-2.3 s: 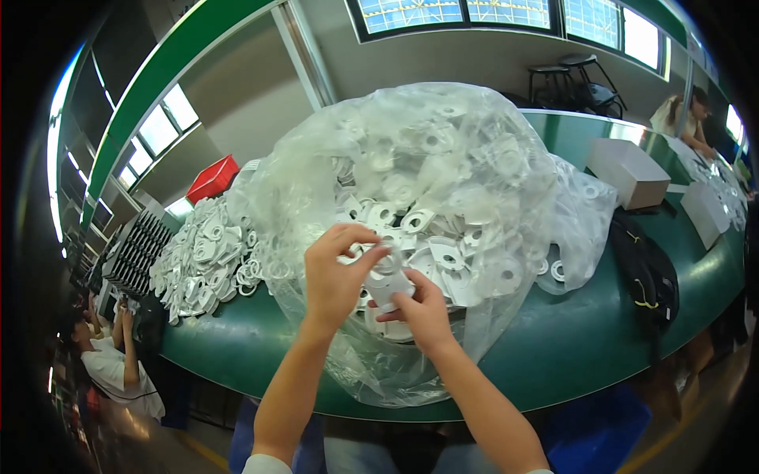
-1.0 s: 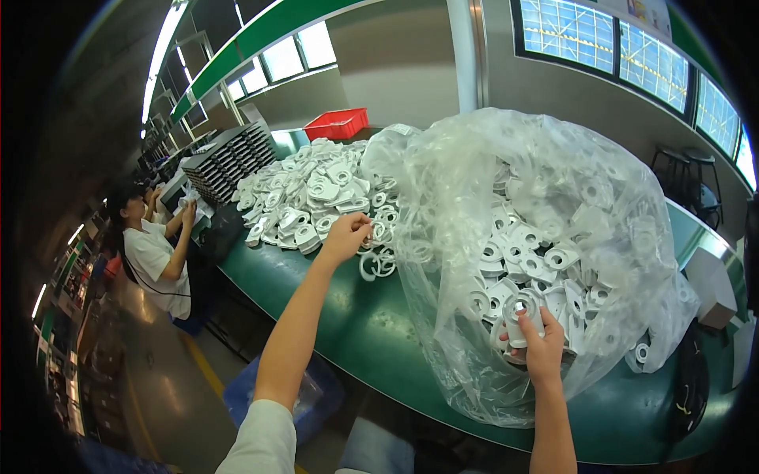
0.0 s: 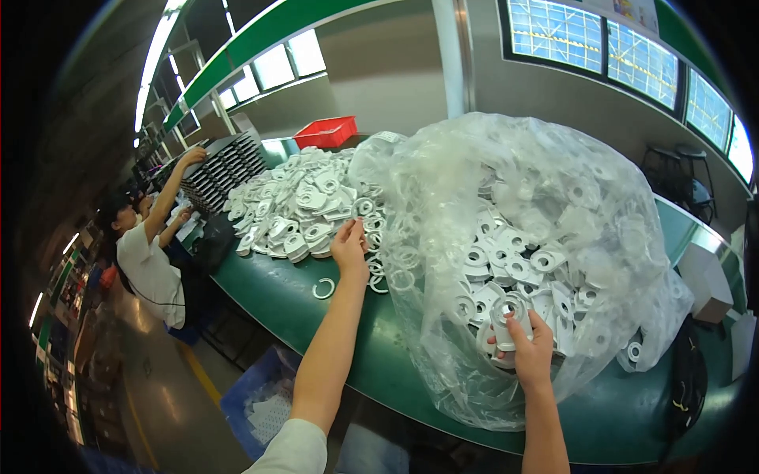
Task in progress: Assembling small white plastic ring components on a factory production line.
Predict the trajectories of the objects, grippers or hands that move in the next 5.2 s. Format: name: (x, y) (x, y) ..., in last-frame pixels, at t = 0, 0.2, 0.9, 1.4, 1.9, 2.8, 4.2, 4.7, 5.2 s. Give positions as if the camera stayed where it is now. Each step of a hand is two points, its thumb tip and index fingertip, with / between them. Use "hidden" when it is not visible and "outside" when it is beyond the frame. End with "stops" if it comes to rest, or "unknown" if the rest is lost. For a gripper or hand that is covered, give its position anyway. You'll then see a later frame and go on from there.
white plastic plate with hole: (510, 322) (505, 324) (498, 329) (498, 329) (511, 320) (502, 325) (414, 311) hidden hidden
white round plastic insert: (509, 310) (503, 313) (493, 315) (494, 316) (510, 309) (503, 315) (404, 299) hidden hidden
white C-shaped clip ring: (359, 225) (422, 243) (490, 312) (492, 313) (511, 307) (503, 312) (404, 298) hidden hidden
left hand: (358, 223)/(359, 221) (405, 234)/(411, 233) (492, 300)/(495, 292) (495, 305)/(502, 293) (495, 298)/(500, 297) (500, 310)/(510, 302) (393, 285)/(400, 284) (306, 200)/(307, 195) (475, 260)/(467, 256)
right hand: (511, 319)/(507, 315) (504, 320)/(500, 315) (521, 311)/(493, 315) (498, 327)/(492, 314) (509, 323)/(508, 307) (514, 315)/(500, 318) (534, 315)/(512, 333) (519, 314)/(501, 331) (510, 318)/(494, 333)

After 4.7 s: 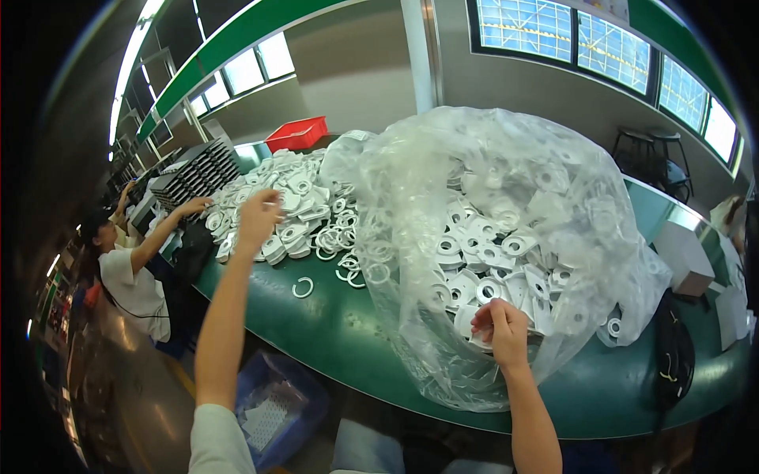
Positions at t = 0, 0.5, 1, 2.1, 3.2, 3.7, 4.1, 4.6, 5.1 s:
white plastic plate with hole: hidden hidden (480, 322) (465, 318) (491, 314) (488, 313) (489, 308) (486, 310) (482, 316)
white C-shaped clip ring: (302, 287) (302, 287) (302, 287) (302, 287) (302, 287) (311, 281) (461, 252) (464, 291) (472, 305)
left hand: (284, 202)/(284, 197) (451, 250)/(443, 248) (453, 332)/(462, 321) (601, 319)/(601, 315) (418, 333)/(436, 319) (303, 281)/(303, 276) (457, 250)/(464, 243) (467, 281)/(470, 273) (476, 298)/(486, 290)
right hand: (498, 300)/(481, 317) (489, 305)/(474, 320) (483, 310)/(474, 301) (467, 313)/(463, 302) (488, 308)/(490, 298) (491, 308)/(489, 298) (490, 306)/(488, 298) (488, 323)/(485, 298) (488, 332)/(480, 302)

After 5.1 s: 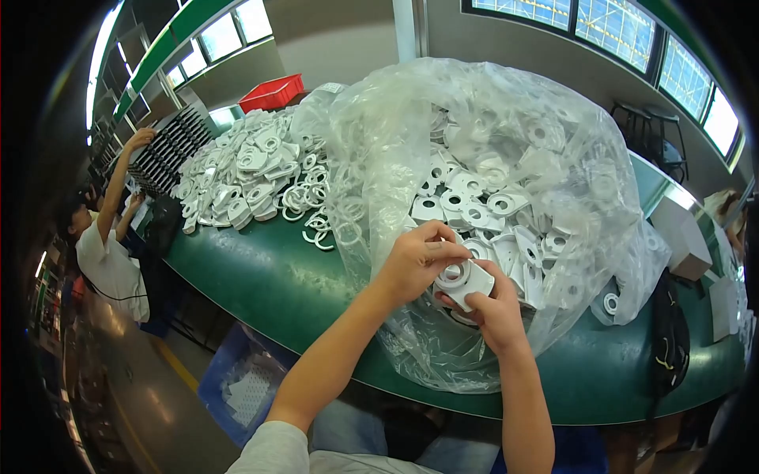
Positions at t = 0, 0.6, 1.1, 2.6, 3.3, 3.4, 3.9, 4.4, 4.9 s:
white plastic plate with hole: (464, 282) (476, 272) (486, 268) (469, 274) (476, 273) (475, 273) (474, 273) (472, 280) (468, 295)
white round plastic insert: (453, 271) (467, 262) (479, 257) (470, 261) (479, 260) (478, 259) (475, 260) (474, 265) (468, 282)
white C-shaped clip ring: (452, 269) (465, 261) (476, 255) (468, 260) (477, 259) (476, 258) (474, 258) (473, 263) (467, 279)
left hand: (457, 261)/(468, 252) (458, 251)/(466, 239) (461, 254)/(468, 237) (457, 244)/(463, 237) (465, 251)/(467, 251) (463, 251)/(466, 252) (462, 251)/(464, 252) (469, 258)/(474, 249) (468, 265)/(471, 262)
right hand: (471, 301)/(461, 266) (476, 274)/(475, 257) (484, 270)/(488, 254) (477, 275)/(465, 262) (476, 275)/(471, 260) (477, 274)/(470, 260) (477, 274)/(469, 260) (488, 264)/(467, 267) (487, 267)/(468, 286)

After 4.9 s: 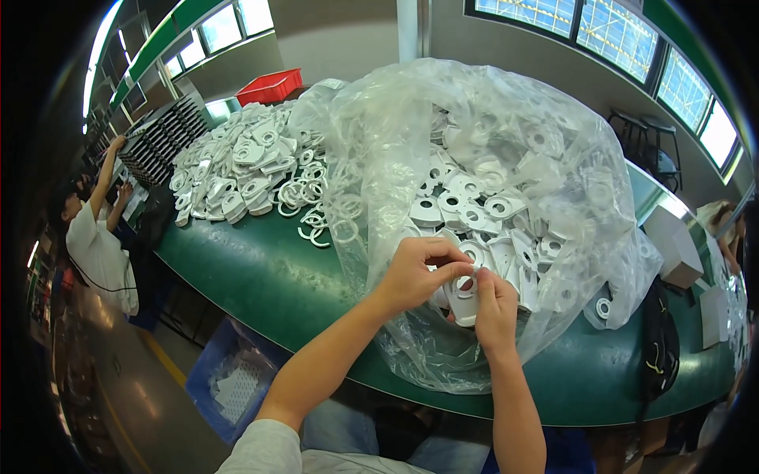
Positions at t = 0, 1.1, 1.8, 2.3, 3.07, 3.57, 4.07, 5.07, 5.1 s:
white plastic plate with hole: (465, 296) (481, 280) (251, 222) hidden hidden hidden hidden hidden hidden
white round plastic insert: (465, 283) (481, 267) (241, 220) hidden hidden hidden hidden hidden hidden
white C-shaped clip ring: (465, 281) (481, 266) (241, 220) hidden hidden hidden hidden hidden hidden
white plastic plate with hole: hidden hidden hidden hidden (479, 263) (468, 268) (466, 270) (482, 278) (478, 278)
white round plastic insert: (604, 308) (604, 308) (604, 308) (604, 308) (604, 308) (604, 308) (567, 294) (482, 265) (480, 264)
left hand: (465, 267)/(468, 264) (468, 284)/(482, 251) (237, 222)/(238, 215) (391, 221)/(397, 209) (577, 320)/(583, 316) (579, 316)/(584, 312) (580, 317)/(584, 309) (428, 283)/(439, 261) (394, 270)/(403, 252)
right hand: (484, 269)/(464, 288) (482, 288)/(476, 261) (475, 273)/(458, 275) (482, 273)/(465, 281) (487, 257)/(479, 246) (466, 280)/(463, 250) (465, 277)/(461, 250) (489, 268)/(476, 257) (487, 268)/(473, 256)

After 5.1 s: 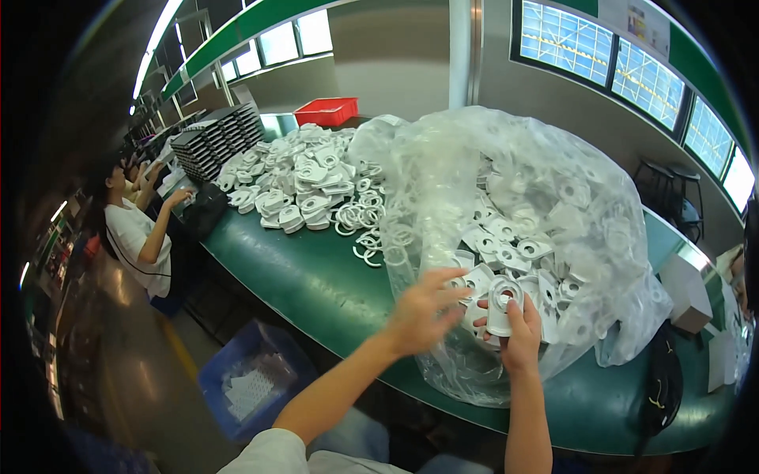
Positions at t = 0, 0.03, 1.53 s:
left hand: (458, 306)/(470, 288) (430, 293)/(440, 278) (482, 264)/(485, 260)

